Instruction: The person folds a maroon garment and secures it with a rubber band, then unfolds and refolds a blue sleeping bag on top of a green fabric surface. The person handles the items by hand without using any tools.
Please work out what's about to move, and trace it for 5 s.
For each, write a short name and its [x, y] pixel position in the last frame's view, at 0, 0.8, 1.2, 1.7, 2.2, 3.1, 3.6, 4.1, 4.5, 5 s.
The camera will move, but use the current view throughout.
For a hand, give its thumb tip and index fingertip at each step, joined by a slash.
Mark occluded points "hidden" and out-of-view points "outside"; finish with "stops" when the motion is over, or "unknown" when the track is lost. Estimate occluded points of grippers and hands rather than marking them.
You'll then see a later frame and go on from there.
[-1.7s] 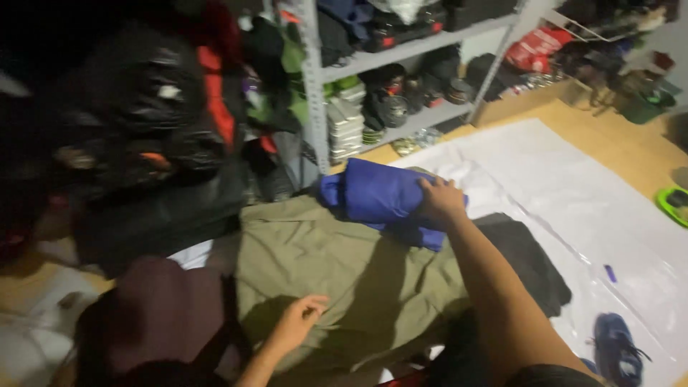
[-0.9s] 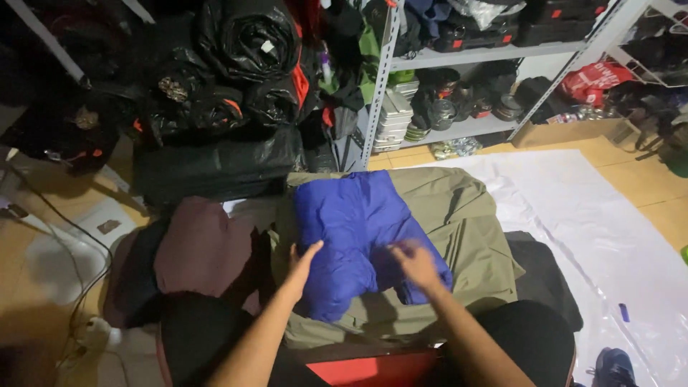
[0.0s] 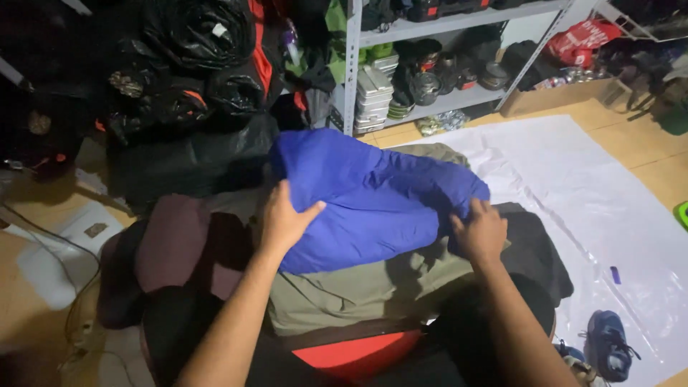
blue sleeping bag: [371, 202] [367, 205] [366, 209] [369, 212] [373, 218] [396, 202] [394, 204] [365, 191] [363, 215] [372, 195]
left hand: [321, 206]/[292, 187] [277, 222]/[261, 215] [302, 256]/[287, 250] [264, 239]/[253, 234] [269, 224]/[257, 213] [313, 247]/[306, 216] [335, 222]/[330, 209] [213, 180]/[195, 171] [285, 261]/[287, 219] [247, 196]/[257, 180]
right hand: [455, 218]/[470, 206] [471, 220]/[474, 208] [472, 243]/[480, 217] [477, 232]/[469, 213] [411, 251]/[418, 214] [490, 226]/[531, 220] [449, 239]/[471, 218] [497, 195]/[502, 198] [443, 242]/[443, 194] [497, 188]/[505, 175]

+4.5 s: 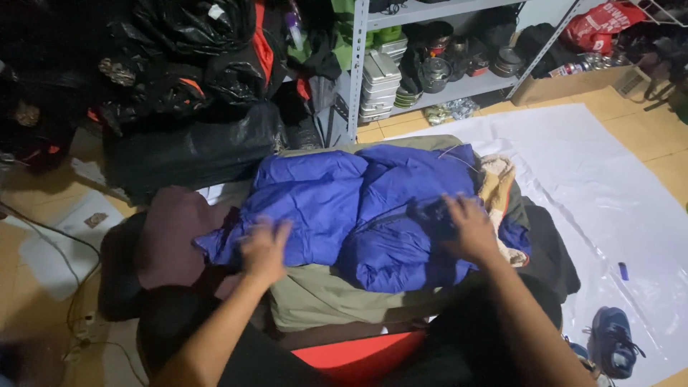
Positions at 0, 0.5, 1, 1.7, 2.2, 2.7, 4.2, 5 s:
blue sleeping bag: [363, 215] [373, 195] [364, 210] [384, 195] [365, 216] [365, 232] [364, 227] [367, 203]
left hand: [283, 262]/[284, 218] [242, 195]/[253, 179] [260, 254]/[264, 214] [224, 198]/[233, 183] [271, 272]/[282, 226] [258, 238]/[271, 241] [272, 225]/[266, 191] [274, 299]/[268, 259]
right hand: [444, 244]/[445, 194] [502, 188]/[510, 175] [452, 252]/[448, 205] [558, 197]/[568, 185] [478, 252]/[471, 195] [444, 286]/[447, 268] [456, 223]/[464, 194] [531, 209]/[534, 198]

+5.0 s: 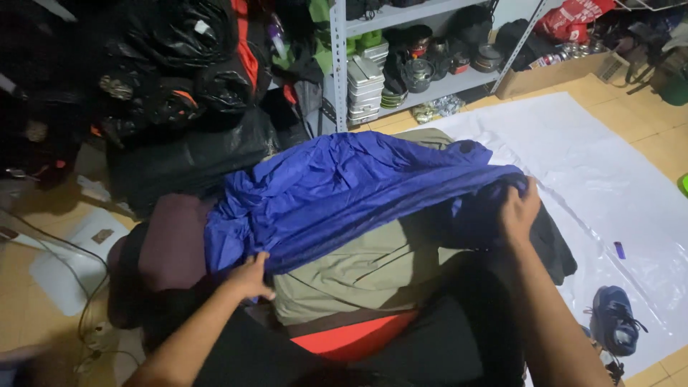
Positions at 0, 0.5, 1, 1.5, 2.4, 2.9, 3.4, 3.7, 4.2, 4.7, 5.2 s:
blue sleeping bag: [355, 196] [351, 191] [348, 190] [371, 195] [363, 205] [363, 202] [381, 199] [380, 197] [367, 199] [390, 193] [381, 187]
left hand: [272, 297]/[265, 259] [258, 226]/[253, 212] [268, 238]/[273, 216] [225, 179]/[215, 178] [275, 251]/[259, 265] [245, 217]/[222, 198] [307, 219]/[298, 203] [318, 229]/[310, 238] [299, 151]/[300, 136] [384, 271]/[351, 250] [250, 174]/[261, 160]
right hand: [512, 189]/[514, 179] [424, 240]/[430, 199] [366, 195]/[344, 167] [407, 253]/[403, 237] [445, 220]/[460, 214] [416, 241]/[425, 223] [403, 233]/[417, 218] [372, 252]/[373, 245] [373, 205]/[371, 208] [466, 208]/[470, 210] [458, 188]/[466, 213]

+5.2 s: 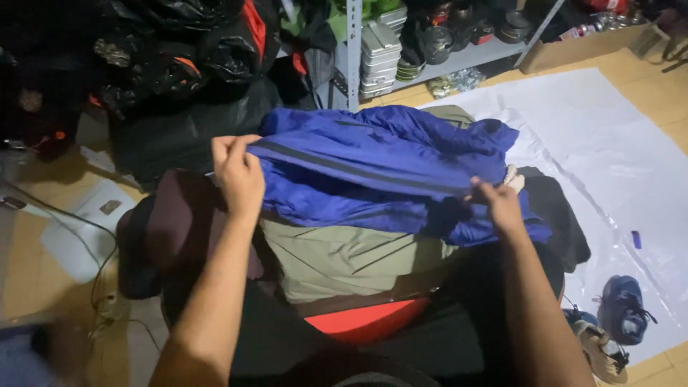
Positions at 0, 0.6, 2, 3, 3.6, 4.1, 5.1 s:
blue sleeping bag: [387, 172] [380, 177] [373, 187] [378, 189] [382, 193] [368, 195] [370, 191]
left hand: [249, 156]/[261, 142] [258, 233]/[256, 221] [235, 239]/[226, 228] [200, 226]/[196, 213] [249, 241]/[236, 218] [208, 239]/[204, 225] [222, 235]/[207, 229]
right hand: [469, 173]/[476, 200] [458, 204]/[458, 205] [493, 207]/[501, 207] [505, 198]/[502, 204] [509, 209]/[517, 214] [509, 215]/[521, 215] [496, 237]/[498, 237]

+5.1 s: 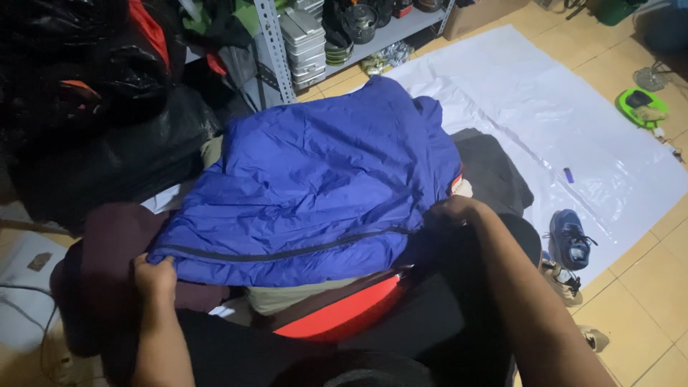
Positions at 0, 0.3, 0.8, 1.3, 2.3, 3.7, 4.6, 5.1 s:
blue sleeping bag: [323, 185] [320, 186] [334, 142] [314, 163] [327, 177] [320, 172] stops
left hand: [172, 260]/[154, 257] [163, 262]/[150, 257] [63, 158]/[78, 146] [134, 252]/[141, 244] [189, 265]/[175, 253] [270, 266]/[275, 242] [265, 259]/[268, 236] [255, 257]/[262, 240]
right hand: [451, 209]/[454, 208] [458, 215]/[458, 214] [521, 72]/[513, 81] [472, 162]/[477, 179] [465, 178]/[470, 179] [483, 162]/[480, 165] [472, 148]/[469, 154] [425, 204]/[430, 198]

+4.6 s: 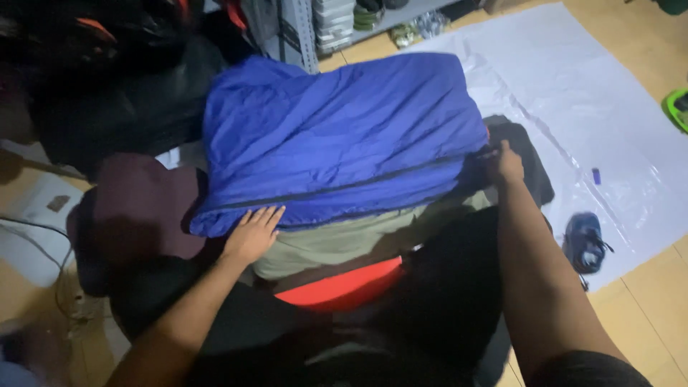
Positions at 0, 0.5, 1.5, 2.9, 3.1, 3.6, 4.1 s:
blue sleeping bag: [342, 142] [341, 145] [341, 143] [338, 145] [337, 145] [334, 150] [330, 157]
left hand: [276, 232]/[281, 209] [266, 229]/[275, 213] [255, 227]/[256, 217] [276, 211]/[271, 209] [294, 206]/[292, 206] [411, 173]/[422, 160] [430, 174]/[440, 167]
right hand: [504, 139]/[499, 145] [446, 194]/[453, 188] [469, 183]/[467, 184] [506, 152]/[504, 163] [486, 172]/[491, 165] [474, 171]/[491, 155] [475, 166]/[478, 161]

